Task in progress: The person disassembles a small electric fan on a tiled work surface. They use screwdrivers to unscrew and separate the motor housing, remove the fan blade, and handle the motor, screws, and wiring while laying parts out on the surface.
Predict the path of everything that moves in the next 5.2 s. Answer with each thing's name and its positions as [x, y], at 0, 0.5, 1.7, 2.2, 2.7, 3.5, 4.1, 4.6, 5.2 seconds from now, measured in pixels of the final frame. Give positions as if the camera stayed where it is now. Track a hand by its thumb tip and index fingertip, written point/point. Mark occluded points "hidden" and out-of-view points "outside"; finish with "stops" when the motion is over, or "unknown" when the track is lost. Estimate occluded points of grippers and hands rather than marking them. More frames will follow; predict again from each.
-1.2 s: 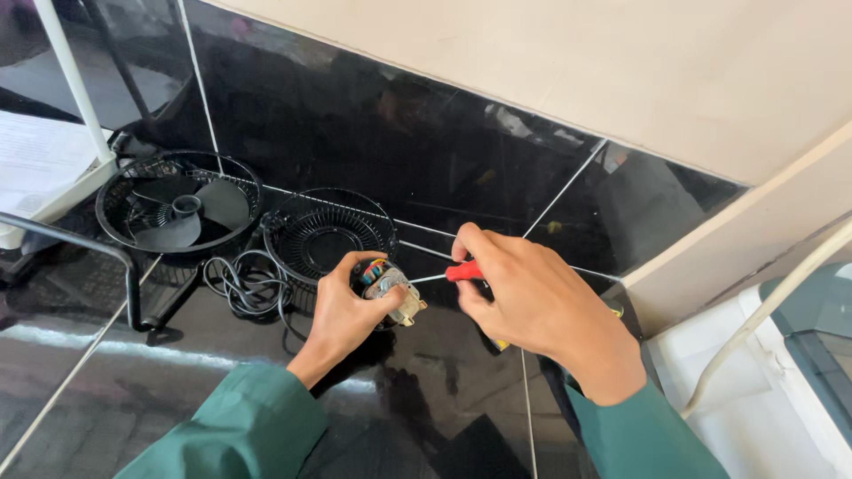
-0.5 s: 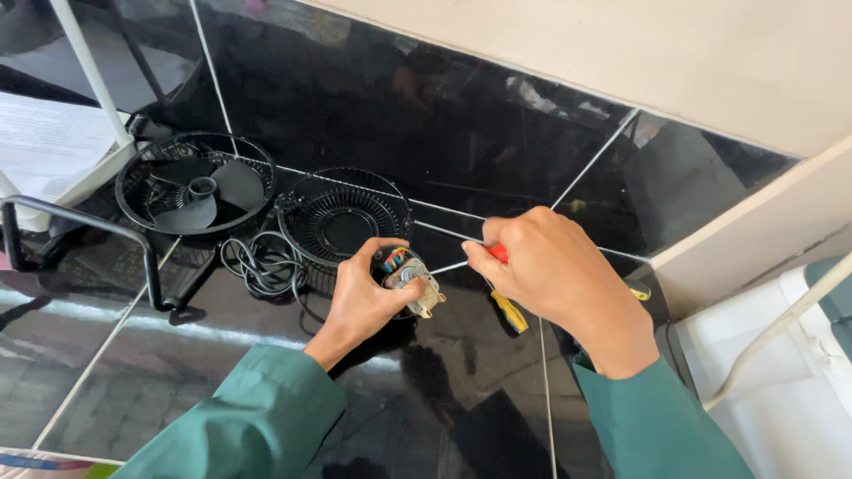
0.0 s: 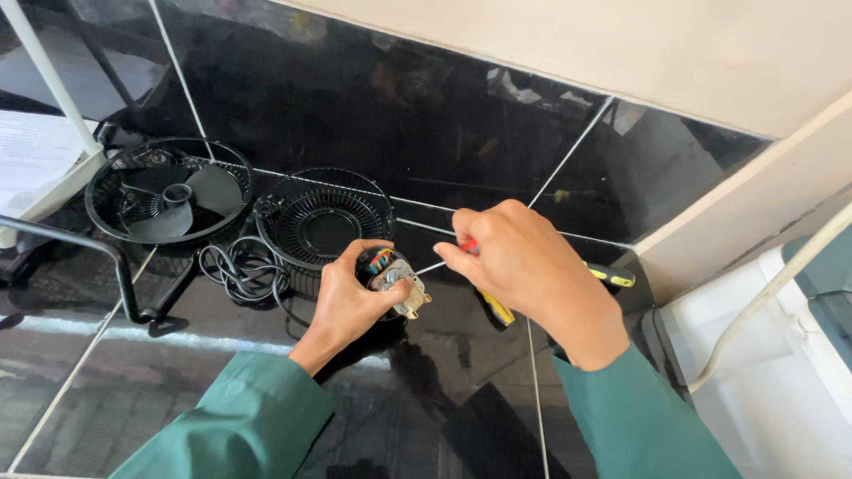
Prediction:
red-handled screwdriver: [466, 249] [470, 256] [472, 253] [467, 258] stops
right hand: [433, 247]/[474, 244] [453, 267]/[490, 269] [454, 263]/[468, 233] [485, 266]/[471, 233] [471, 257]/[471, 220] [469, 255]/[480, 228] [487, 267]/[507, 225] [477, 269]/[485, 245] [487, 266]/[484, 236]

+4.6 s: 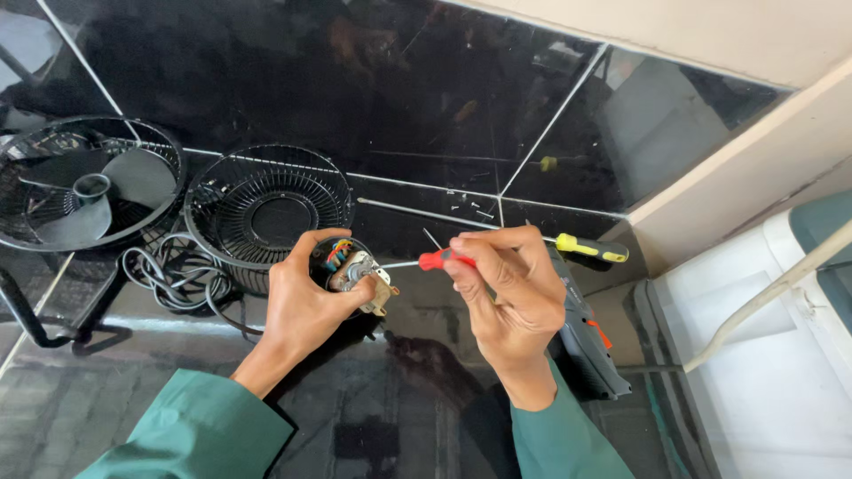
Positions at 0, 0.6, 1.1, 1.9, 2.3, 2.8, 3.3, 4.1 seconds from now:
right hand: [452, 259]/[459, 232] [463, 255]/[458, 220] [458, 257]/[458, 229] [453, 268]/[465, 226] [462, 273]/[476, 220] [449, 253]/[468, 215] [441, 272]/[459, 238] [446, 267]/[456, 236]

